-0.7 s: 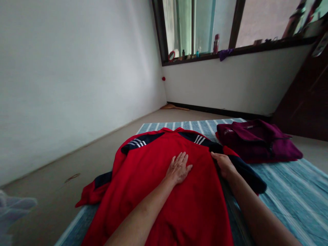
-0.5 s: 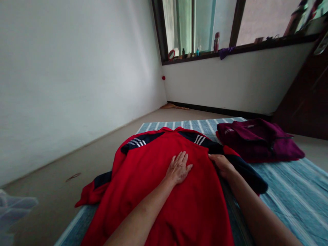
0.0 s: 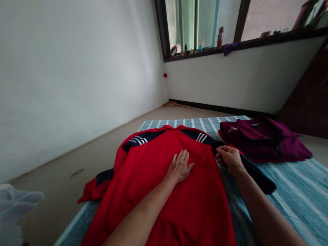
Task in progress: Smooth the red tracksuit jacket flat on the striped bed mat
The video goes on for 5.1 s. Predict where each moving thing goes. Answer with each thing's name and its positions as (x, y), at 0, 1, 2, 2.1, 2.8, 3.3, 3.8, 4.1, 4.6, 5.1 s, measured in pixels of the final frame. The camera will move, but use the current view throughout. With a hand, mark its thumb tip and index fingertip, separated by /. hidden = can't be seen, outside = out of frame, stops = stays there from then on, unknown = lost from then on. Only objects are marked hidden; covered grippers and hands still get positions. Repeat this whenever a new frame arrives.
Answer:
red tracksuit jacket: (168, 180) (165, 175) (165, 175) (164, 174) (169, 179) (171, 187) (168, 186) (170, 189) (171, 192) (168, 197)
left hand: (193, 164)/(189, 154) (192, 153)/(193, 153) (198, 148)/(193, 143) (200, 148)/(192, 142) (209, 158)/(202, 149) unknown
right hand: (214, 150)/(215, 152) (207, 148)/(208, 155) (213, 149)/(209, 152) (213, 150)/(209, 151) (209, 151)/(211, 151) (211, 155)/(213, 149) (209, 178)/(208, 177) (206, 187)/(205, 187) (204, 203)/(202, 195) (199, 216)/(196, 199)

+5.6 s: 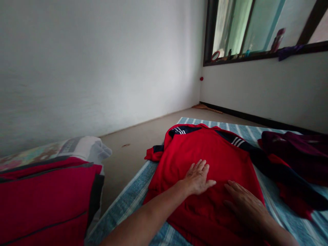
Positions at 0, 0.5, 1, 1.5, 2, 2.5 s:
left hand: (214, 182)/(207, 165) (160, 165)/(159, 163) (161, 167)/(160, 168) (162, 166)/(161, 165) (162, 163)/(160, 165) unknown
right hand: (227, 201)/(223, 187) (215, 200)/(211, 184) (210, 202)/(209, 184) (209, 201)/(207, 182) unknown

